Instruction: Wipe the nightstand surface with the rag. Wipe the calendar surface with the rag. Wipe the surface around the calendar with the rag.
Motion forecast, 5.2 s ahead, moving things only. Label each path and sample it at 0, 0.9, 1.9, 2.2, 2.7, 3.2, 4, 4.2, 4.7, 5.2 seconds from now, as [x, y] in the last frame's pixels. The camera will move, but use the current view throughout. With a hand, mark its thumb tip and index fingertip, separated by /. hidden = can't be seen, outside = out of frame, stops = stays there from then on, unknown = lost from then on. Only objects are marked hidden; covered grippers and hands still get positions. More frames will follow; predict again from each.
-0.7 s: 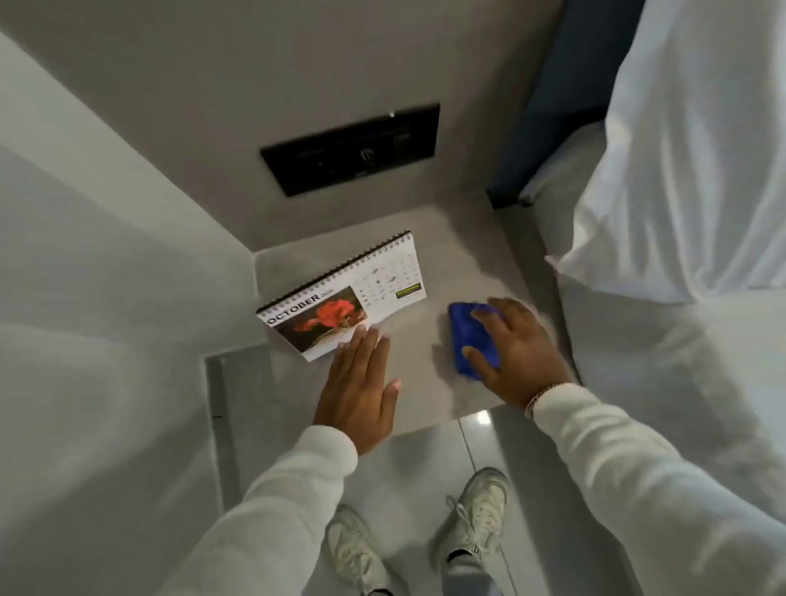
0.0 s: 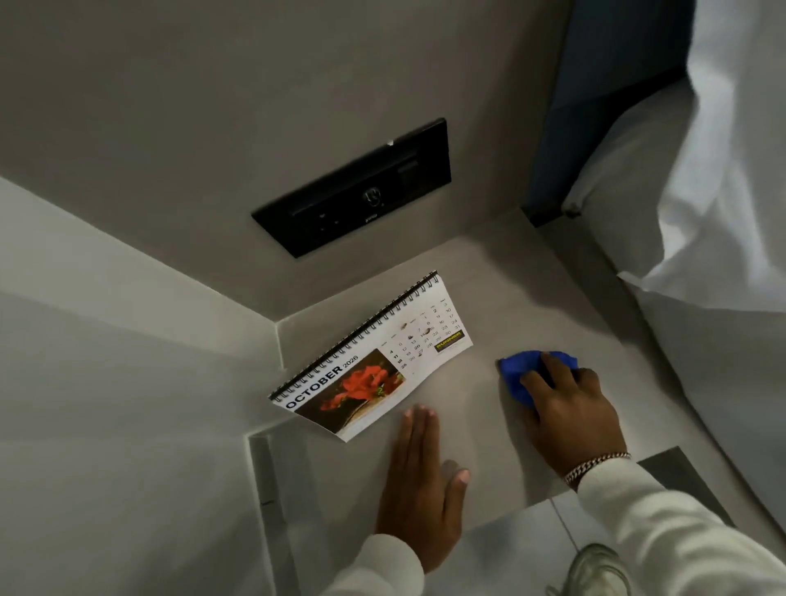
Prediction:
blue rag: [536, 376] [405, 386] [400, 379] [429, 337] [420, 339] [401, 358] [465, 408] [537, 385] [539, 404] [528, 423]
spiral-bound desk calendar: [378, 359] [391, 350] [389, 345] [390, 343] [387, 341] [389, 342] [382, 360] [383, 366] [373, 369] [368, 361]
left hand: [465, 471]/[435, 411] [389, 383]/[398, 298] [390, 384]/[403, 301] [389, 384]/[402, 301] [386, 382]/[399, 300] [385, 385]/[401, 303] [385, 380]/[394, 301] [390, 379]/[388, 301] [334, 392]/[285, 347] [238, 368]/[296, 369]
right hand: [545, 426]/[540, 400] [387, 394]/[418, 367] [377, 388]/[410, 361] [406, 343]/[444, 318] [397, 345]/[435, 321] [375, 367]/[408, 341] [472, 450]/[468, 402] [552, 435]/[532, 384] [494, 431]/[519, 368] [444, 312]/[439, 259]

